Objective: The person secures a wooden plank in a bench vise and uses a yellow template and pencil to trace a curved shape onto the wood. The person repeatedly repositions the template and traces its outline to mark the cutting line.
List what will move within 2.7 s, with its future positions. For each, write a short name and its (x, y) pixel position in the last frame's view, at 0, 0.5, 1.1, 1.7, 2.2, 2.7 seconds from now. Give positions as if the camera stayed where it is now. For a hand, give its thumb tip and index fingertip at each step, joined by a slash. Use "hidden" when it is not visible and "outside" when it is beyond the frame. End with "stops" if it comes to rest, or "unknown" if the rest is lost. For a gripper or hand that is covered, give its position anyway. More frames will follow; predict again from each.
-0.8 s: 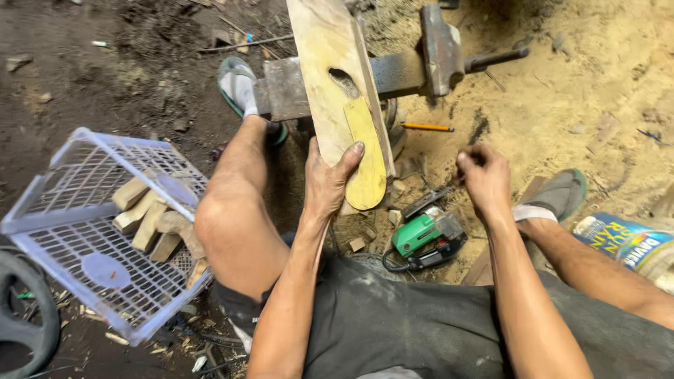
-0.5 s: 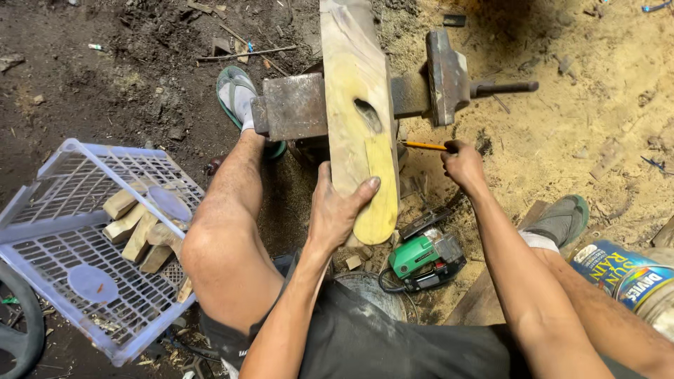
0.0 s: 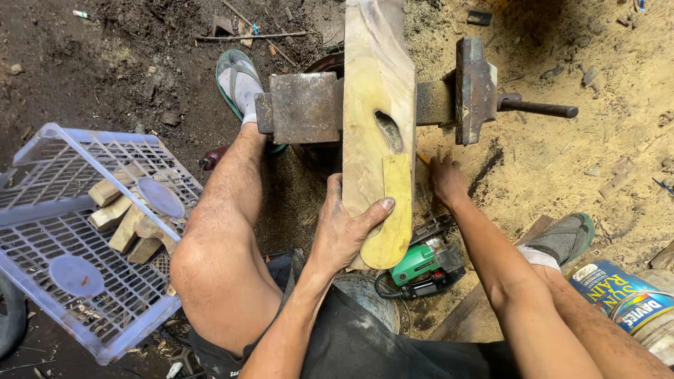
pale wooden plank with a knot hole: (377, 118) (383, 125) (385, 129) (388, 133) stops
yellow curved template: (394, 213) (407, 214) (412, 214) (416, 216) (416, 216) (422, 208)
orange pencil: (425, 162) (500, 197) (374, 358) (395, 373) (374, 374) (404, 290)
left hand: (390, 202)/(358, 177) (398, 203)/(371, 178) (402, 202)/(377, 170) (407, 206)/(391, 177) (405, 205)/(385, 174) (409, 206)/(394, 175)
right hand: (436, 168)/(437, 166) (491, 195)/(491, 194) (391, 319)/(392, 304) (399, 304)/(401, 292) (385, 306)/(387, 301) (395, 257)/(398, 249)

